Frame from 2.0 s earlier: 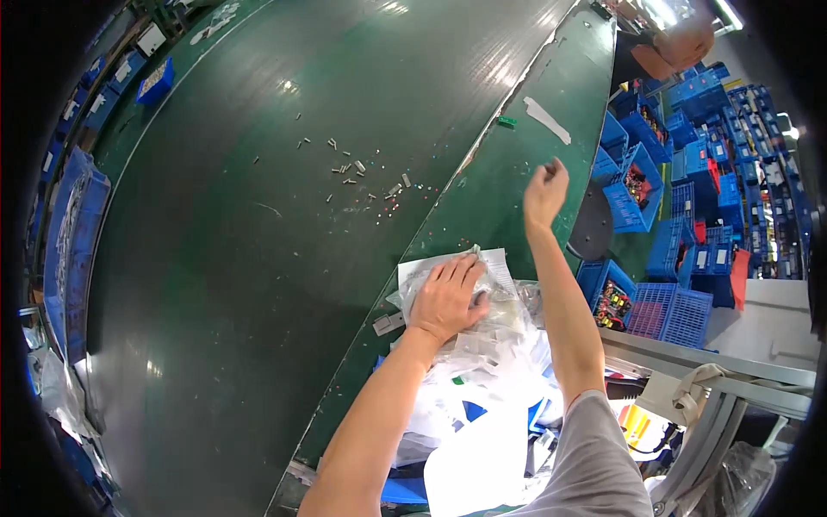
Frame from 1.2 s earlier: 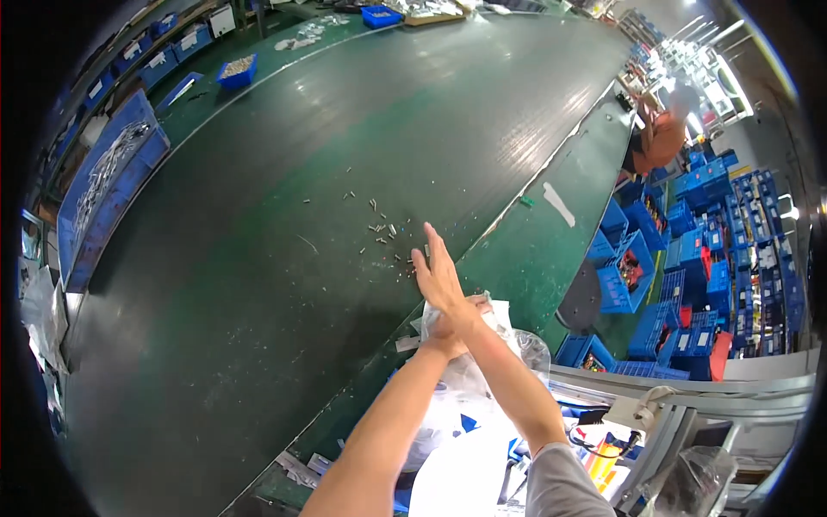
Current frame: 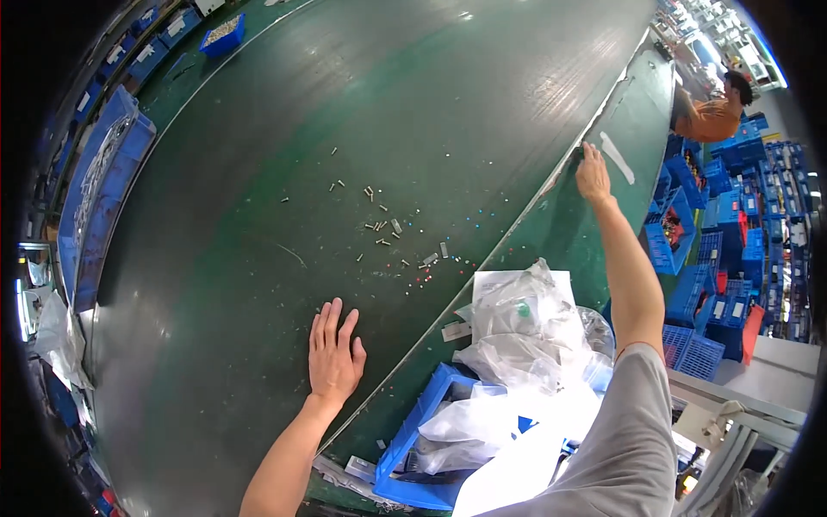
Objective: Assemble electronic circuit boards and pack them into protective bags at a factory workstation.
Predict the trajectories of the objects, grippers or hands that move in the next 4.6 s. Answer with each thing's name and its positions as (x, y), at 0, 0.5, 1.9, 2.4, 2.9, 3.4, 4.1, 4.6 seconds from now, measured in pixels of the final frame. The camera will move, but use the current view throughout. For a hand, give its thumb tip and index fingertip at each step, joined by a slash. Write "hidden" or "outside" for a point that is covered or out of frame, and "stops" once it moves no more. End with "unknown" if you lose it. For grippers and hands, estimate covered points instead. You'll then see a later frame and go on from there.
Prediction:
small green plastic piece: (581, 153) hidden (601, 191) stops
left hand: (351, 341)/(349, 312) (350, 345)/(349, 313) (254, 496)/(257, 485) outside outside outside outside (304, 418)/(301, 408)
right hand: (580, 161)/(582, 140) (585, 189)/(591, 175) (421, 261)/(421, 251) (415, 263)/(417, 254) (356, 255)/(369, 242) (351, 267)/(360, 256) (355, 319)/(353, 301) (354, 340)/(353, 329)

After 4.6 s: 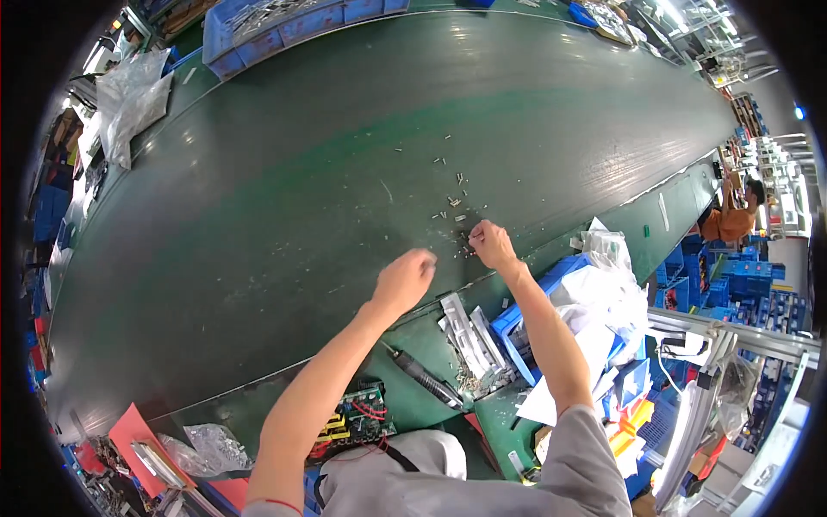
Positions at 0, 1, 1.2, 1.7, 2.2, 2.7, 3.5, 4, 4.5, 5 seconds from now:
bunch of small metal screws: (454, 200) (454, 200) (454, 200) (454, 200) (454, 200) (454, 200) (454, 200) (454, 200) (342, 258) (314, 283)
small translucent gray sleeve: hidden (269, 383) (256, 396) (231, 424) stops
small translucent gray sleeve: hidden (299, 380) (273, 423) (242, 417) stops
left hand: (427, 270)/(425, 263) (263, 395)/(263, 389) (251, 436)/(246, 435) (265, 359)/(263, 351) (356, 259)/(352, 253) (349, 261)/(344, 258) (395, 339)/(389, 328) (324, 280)/(319, 273) (307, 293)/(298, 284) (256, 288)/(265, 291)
right hand: (468, 241)/(471, 233) (294, 391)/(291, 386) (260, 426)/(258, 419) (333, 305)/(332, 299) (388, 266)/(389, 258) (375, 290)/(374, 282) (424, 335)/(424, 322) (337, 245)/(336, 239) (313, 264)/(305, 256) (285, 280)/(284, 272)

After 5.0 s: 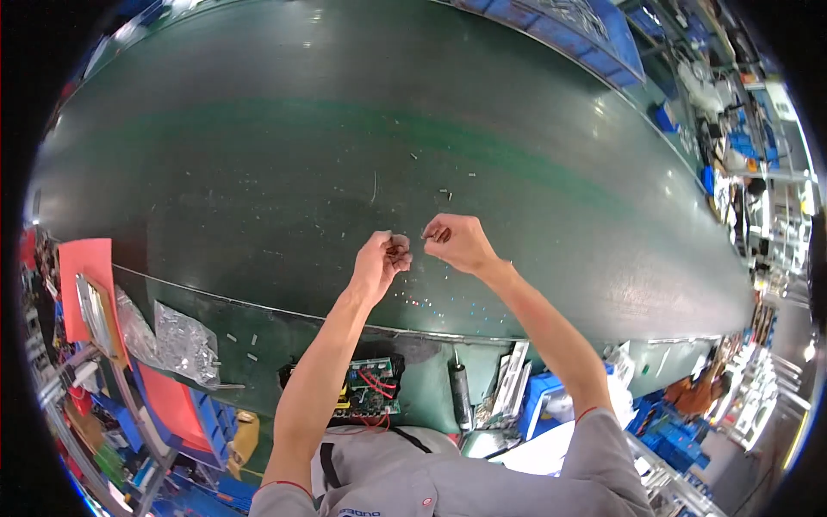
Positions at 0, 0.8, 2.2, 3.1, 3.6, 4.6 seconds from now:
bunch of small metal screws: (397, 249) (344, 189) (317, 209) (286, 242) (338, 249) (300, 298)
left hand: (387, 234)/(397, 244) (356, 175)/(376, 182) (333, 196)/(339, 206) (295, 222)/(303, 235) (340, 228)/(360, 238) (288, 276)/(299, 284)
right hand: (426, 251)/(425, 241) (379, 173)/(381, 163) (398, 162)/(402, 155) (368, 212)/(364, 207) (392, 229)/(393, 222) (346, 241)/(352, 221)

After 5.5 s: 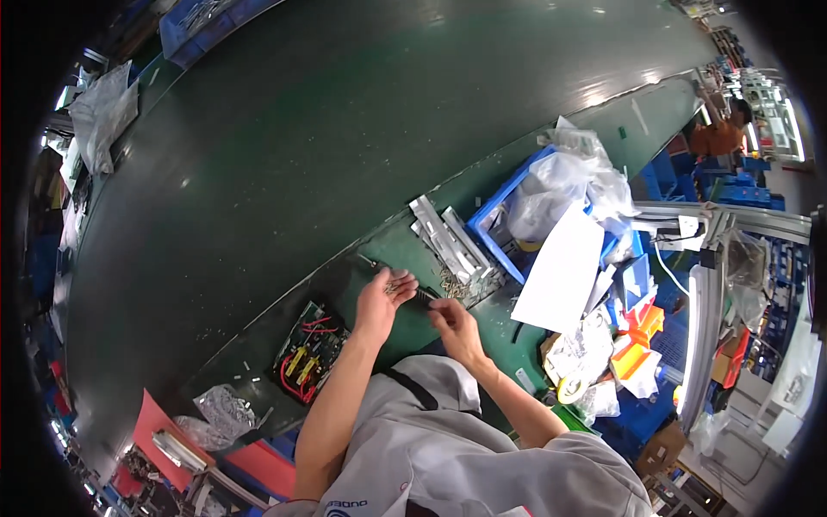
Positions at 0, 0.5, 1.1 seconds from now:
bunch of small metal screws: (393, 287) (436, 283) (457, 272)
left hand: (382, 270)/(399, 275) (416, 266)/(425, 271) (404, 295)/(398, 281)
right hand: (431, 314)/(431, 307) (451, 296)/(454, 291) (460, 301)/(459, 296)

